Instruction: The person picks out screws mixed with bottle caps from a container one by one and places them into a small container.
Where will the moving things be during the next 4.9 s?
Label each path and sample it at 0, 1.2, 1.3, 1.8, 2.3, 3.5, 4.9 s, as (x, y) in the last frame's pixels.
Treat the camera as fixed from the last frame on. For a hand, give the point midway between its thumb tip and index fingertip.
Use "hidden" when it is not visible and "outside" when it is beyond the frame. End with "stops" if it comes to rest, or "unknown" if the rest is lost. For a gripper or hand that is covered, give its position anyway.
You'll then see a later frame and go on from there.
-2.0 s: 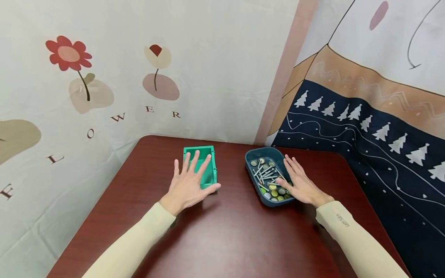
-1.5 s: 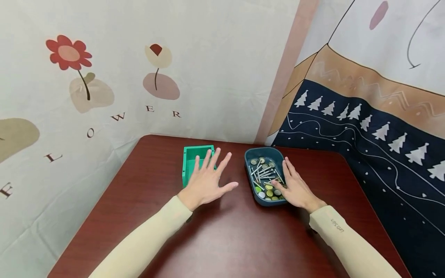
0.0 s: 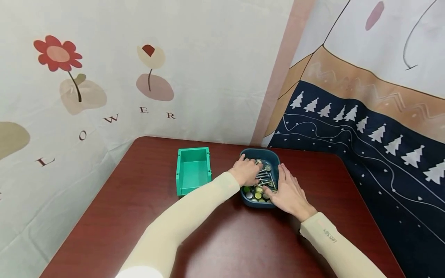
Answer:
long silver screw: hidden hidden hidden (251, 180) (251, 179) (229, 165) (197, 167)
left hand: (255, 173) (252, 177) (251, 177) (252, 177) (253, 172) (232, 160) (198, 161)

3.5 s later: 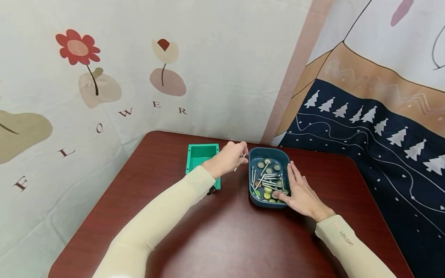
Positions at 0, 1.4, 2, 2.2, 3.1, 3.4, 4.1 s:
long silver screw: (239, 163) (207, 163) (210, 169) (214, 168) hidden hidden (218, 168)
left hand: (242, 158) (208, 158) (204, 163) (205, 163) (227, 150) (245, 162) (264, 176)

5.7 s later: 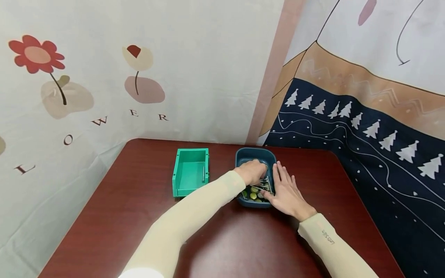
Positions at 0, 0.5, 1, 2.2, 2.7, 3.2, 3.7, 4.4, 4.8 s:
long silver screw: hidden hidden (258, 176) (245, 168) (230, 160) (214, 159) (202, 162) (197, 167) (194, 171)
left hand: (255, 183) (254, 183) (253, 177) (241, 167) (224, 162) (208, 161) (196, 163) (192, 168) (190, 170)

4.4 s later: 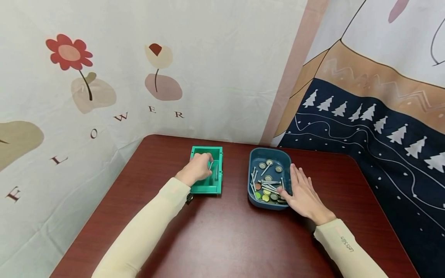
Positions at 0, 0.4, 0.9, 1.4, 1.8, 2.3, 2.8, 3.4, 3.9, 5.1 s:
long silver screw: (211, 165) (209, 169) (213, 175) stops
left hand: (206, 166) (204, 168) (205, 165) (212, 160) (222, 160) (239, 164) (261, 170) (269, 173) (270, 177) (267, 181)

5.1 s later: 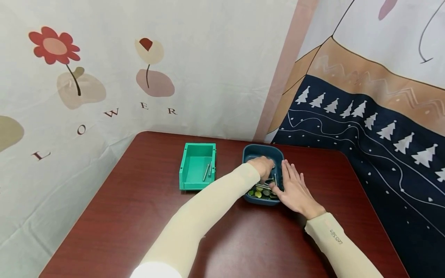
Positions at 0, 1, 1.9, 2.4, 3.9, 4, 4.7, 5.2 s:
long silver screw: hidden (265, 174) (263, 165) (256, 162) (221, 155) (220, 155) (208, 154) (204, 158)
left hand: (260, 177) (258, 171) (254, 166) (249, 165) (218, 156) (216, 156) (203, 156) (200, 159)

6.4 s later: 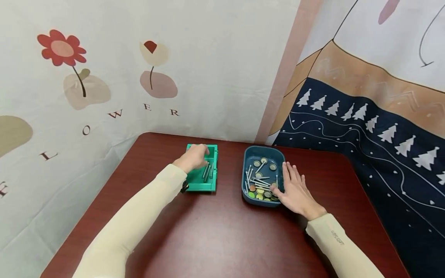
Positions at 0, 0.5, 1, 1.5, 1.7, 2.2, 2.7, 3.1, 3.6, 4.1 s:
left hand: (203, 157) (213, 154) (229, 158) (246, 167) (251, 170) (259, 176) (262, 183) (261, 187) (260, 185) (260, 181)

